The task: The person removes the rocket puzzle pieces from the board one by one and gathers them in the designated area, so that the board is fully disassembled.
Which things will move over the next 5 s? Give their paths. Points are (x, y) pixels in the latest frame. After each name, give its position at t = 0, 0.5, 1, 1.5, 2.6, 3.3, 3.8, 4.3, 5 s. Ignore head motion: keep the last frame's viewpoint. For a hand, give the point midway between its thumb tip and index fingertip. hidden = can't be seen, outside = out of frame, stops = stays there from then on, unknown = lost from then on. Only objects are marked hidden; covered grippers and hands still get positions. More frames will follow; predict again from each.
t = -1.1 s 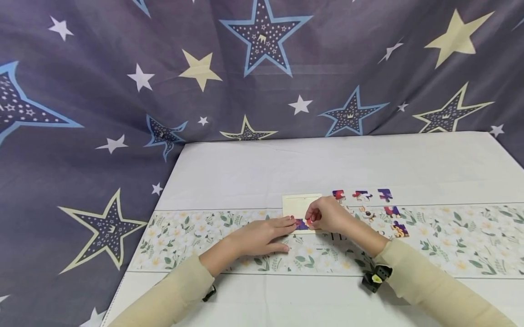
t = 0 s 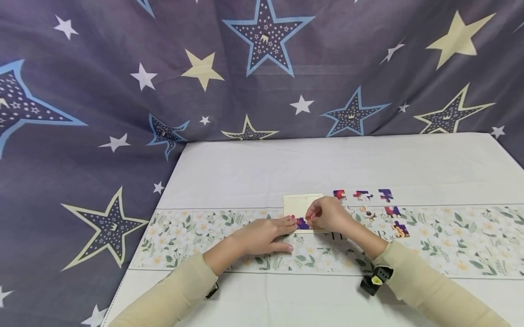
purple and red puzzle piece: (305, 223) (306, 223) (317, 222) (332, 223) (374, 232) (378, 232) stops
right hand: (303, 221) (303, 220) (313, 219) (329, 220) (369, 227) (372, 225) (360, 219) (321, 221) (296, 224)

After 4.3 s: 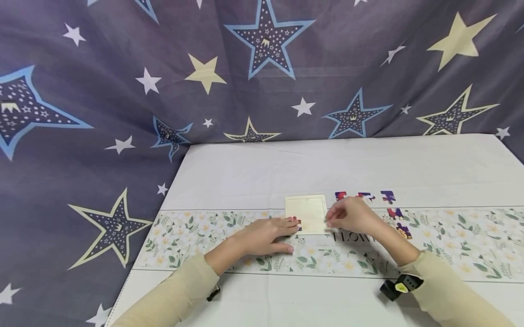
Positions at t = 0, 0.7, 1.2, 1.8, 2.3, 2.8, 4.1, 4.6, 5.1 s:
blue corner puzzle piece: (298, 226) (296, 226) (295, 225) (296, 225) (296, 224) (297, 225) (298, 225) (298, 226) (317, 227)
left hand: (291, 238) (290, 238) (288, 224) (286, 214) (286, 215) unknown
right hand: (322, 222) (297, 225) (297, 225) (295, 225) (292, 223) (294, 222) (293, 219) (295, 220) (313, 221)

